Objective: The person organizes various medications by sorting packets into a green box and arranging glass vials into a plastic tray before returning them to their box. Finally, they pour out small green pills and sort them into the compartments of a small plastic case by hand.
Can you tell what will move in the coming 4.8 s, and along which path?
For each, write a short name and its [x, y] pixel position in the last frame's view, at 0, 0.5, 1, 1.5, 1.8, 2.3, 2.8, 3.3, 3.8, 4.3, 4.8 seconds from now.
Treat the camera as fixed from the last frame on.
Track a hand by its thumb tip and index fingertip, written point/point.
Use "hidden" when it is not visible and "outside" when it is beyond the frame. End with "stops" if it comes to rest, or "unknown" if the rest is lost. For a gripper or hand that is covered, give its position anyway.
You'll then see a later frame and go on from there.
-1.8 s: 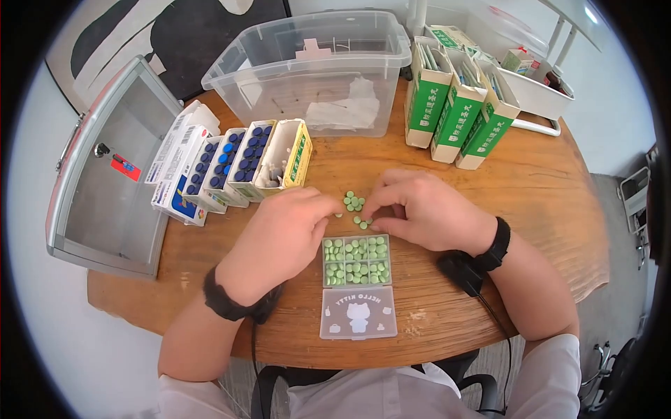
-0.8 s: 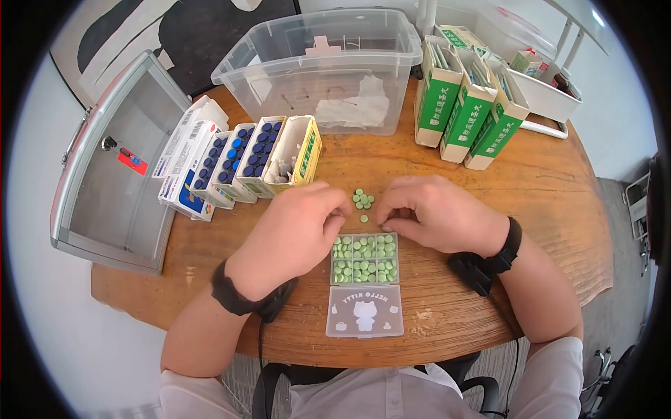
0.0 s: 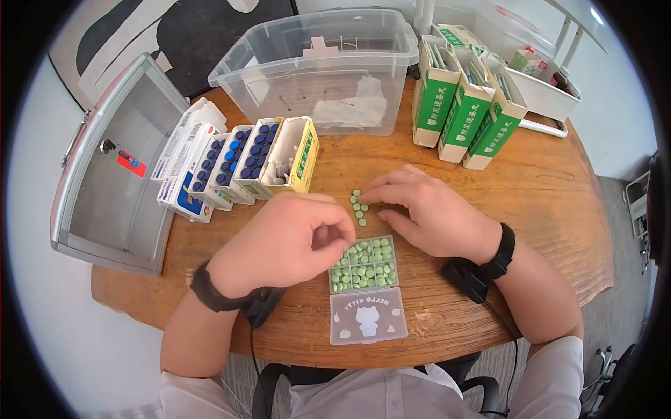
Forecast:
small green pill: hidden [361, 200] [361, 200] [361, 200] [361, 200] [361, 200] [361, 200] [371, 216] [385, 216] stops
small green pill: [365, 207] [373, 219] [371, 222] [371, 222] [372, 224] [373, 226] hidden hidden hidden hidden hidden
left hand: [343, 249]/[345, 244] [352, 239]/[359, 229] [343, 223]/[347, 217] [345, 275]/[351, 270] [346, 254]/[352, 249] [353, 233]/[359, 222] [347, 240]/[349, 237] [340, 220]/[349, 215] [336, 232]/[340, 224] [339, 233]/[337, 229] [343, 217]/[352, 207]
right hand: [387, 215]/[367, 202] [386, 218]/[380, 210] [387, 218]/[388, 209] [380, 282]/[377, 271] [381, 230]/[375, 224] [381, 229]/[379, 220] [378, 239]/[378, 231] [383, 221]/[369, 211] [378, 237]/[375, 226] [373, 234]/[373, 229] [390, 220]/[386, 211]

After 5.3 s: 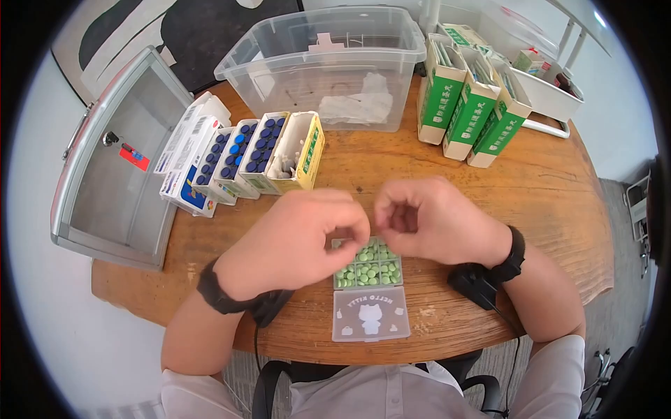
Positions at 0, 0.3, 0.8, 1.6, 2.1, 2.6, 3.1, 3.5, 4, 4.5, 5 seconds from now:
small Hello Kitty pill case: [369, 275] [369, 275] [374, 280] [371, 253] [384, 211] [355, 147] stops
green and cream medicine box: [440, 95] [440, 95] [440, 95] [440, 95] [440, 95] [440, 95] [440, 95] [430, 111] [412, 243] [510, 301] [434, 248]
left hand: [349, 244]/[353, 238] [353, 270]/[353, 264] [358, 282]/[358, 279] [349, 234]/[345, 216] [353, 229]/[354, 225] [351, 239]/[364, 212] [413, 185]/[433, 114] [428, 149]/[417, 146] [376, 310]/[371, 296] [318, 378]/[324, 344] [328, 279]/[320, 240]
right hand: [388, 236]/[386, 225] [397, 222]/[388, 212] [389, 226]/[391, 221] [380, 201]/[380, 213] [384, 237]/[369, 181] [417, 197]/[408, 147] [448, 211]/[451, 218] [459, 218]/[464, 186] [429, 292]/[426, 187] [489, 360]/[540, 269] [478, 275]/[430, 190]

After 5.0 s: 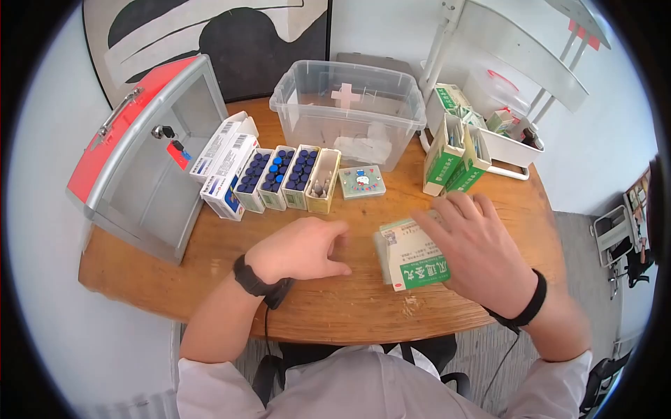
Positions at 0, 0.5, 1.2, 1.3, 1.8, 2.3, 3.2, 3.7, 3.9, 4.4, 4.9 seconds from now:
green and cream medicine box: [417, 252] [491, 227] [444, 260] [442, 258] [443, 259] [443, 251] [440, 252] [450, 259] [447, 261] [443, 253] [449, 256]
blue and white sachet: hidden [348, 253] [352, 232] stops
green and white sachet: hidden hidden hidden hidden hidden hidden [387, 246] [454, 254] [448, 261] hidden hidden
green and white sachet: hidden hidden hidden hidden hidden hidden [386, 273] [401, 271] [407, 270] [421, 269] [444, 271]
left hand: [344, 272]/[338, 244] [346, 285]/[362, 235] [360, 275]/[369, 261] [365, 265]/[374, 250] [444, 295]/[467, 258] [384, 252]/[414, 234] [363, 273]/[378, 265] [431, 259]/[452, 246] [415, 271]/[439, 255] [404, 273]/[416, 260] [420, 286]/[448, 275]
right hand: [448, 265]/[422, 213] [500, 257]/[498, 188] [485, 282]/[438, 221] [482, 281]/[438, 219] [475, 282]/[436, 216] [480, 273]/[444, 206] [480, 273]/[441, 210] [479, 281]/[437, 217] stops

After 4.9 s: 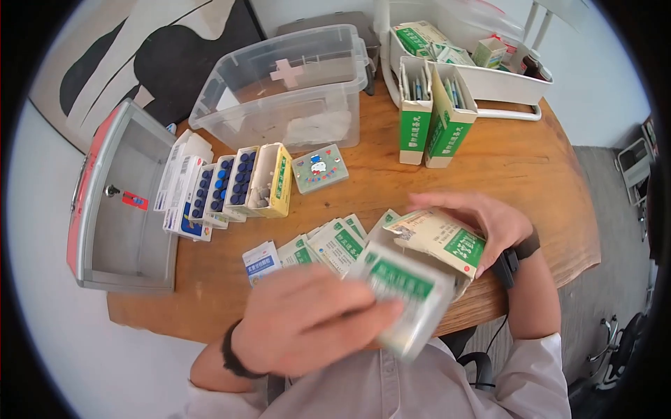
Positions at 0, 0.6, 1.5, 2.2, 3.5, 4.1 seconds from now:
green and cream medicine box: [438, 245] [438, 251] [437, 252] [431, 239] [431, 248] [425, 254]
green and white sachet: [401, 296] [427, 276] hidden hidden hidden hidden
green and white sachet: [386, 223] [386, 223] [386, 223] [420, 308] [412, 269] hidden
green and white sachet: [338, 246] [338, 246] [338, 246] [338, 246] [338, 246] [346, 257]
left hand: [367, 318]/[395, 311] [381, 272]/[403, 252] [409, 298]/[440, 271] [399, 335]/[410, 321] [413, 305]/[438, 275] [325, 270]/[345, 252]
right hand: [474, 284]/[410, 197] [470, 293]/[409, 205] [469, 292]/[410, 205] [475, 273]/[421, 181] [471, 287]/[408, 204] [466, 287]/[408, 202]

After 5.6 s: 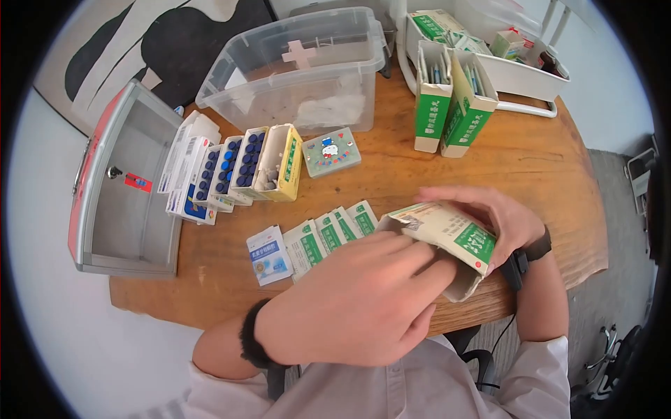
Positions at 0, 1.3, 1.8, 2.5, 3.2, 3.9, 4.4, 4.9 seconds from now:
green and cream medicine box: [442, 241] [426, 245] [427, 247] [434, 251] [430, 256] [430, 254] [423, 255] [429, 253]
green and white sachet: [304, 247] [334, 291] [340, 295] [413, 282] [415, 282] hidden hidden hidden
green and white sachet: hidden hidden hidden hidden [347, 272] [347, 272] [344, 315] [412, 300]
left hand: [420, 302]/[443, 273] [292, 278]/[300, 266] [316, 305]/[331, 282] [392, 309]/[419, 280] [382, 308]/[399, 287] [386, 340]/[418, 298] [323, 348]/[344, 319] [369, 307]/[394, 289]
right hand: [480, 284]/[422, 191] [471, 285]/[413, 195] [470, 287]/[411, 195] [460, 293]/[410, 200] [460, 298]/[407, 206] [463, 295]/[408, 200] stops

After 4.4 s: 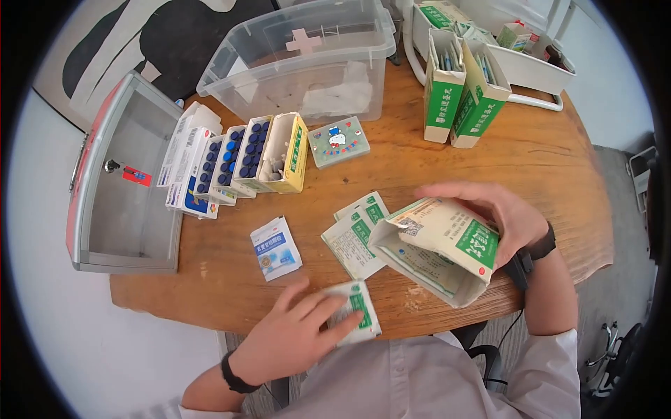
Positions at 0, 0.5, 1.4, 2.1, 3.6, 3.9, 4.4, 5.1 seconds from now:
blue and white sachet: [276, 248] [276, 248] [276, 248] [276, 248] [276, 248] [279, 253] [363, 357] [427, 262]
green and white sachet: [353, 311] [431, 294] hidden hidden hidden hidden hidden hidden
green and white sachet: [351, 246] [351, 246] [363, 324] [422, 269] hidden hidden hidden hidden
green and white sachet: [364, 209] [364, 209] [364, 209] [364, 209] [416, 270] hidden hidden hidden
left hand: [331, 346]/[354, 315] [385, 303]/[412, 283] [338, 357]/[363, 342] [366, 279]/[403, 267] [361, 294]/[388, 276] [289, 300]/[283, 249] [339, 362]/[352, 355] [377, 283]/[419, 268]

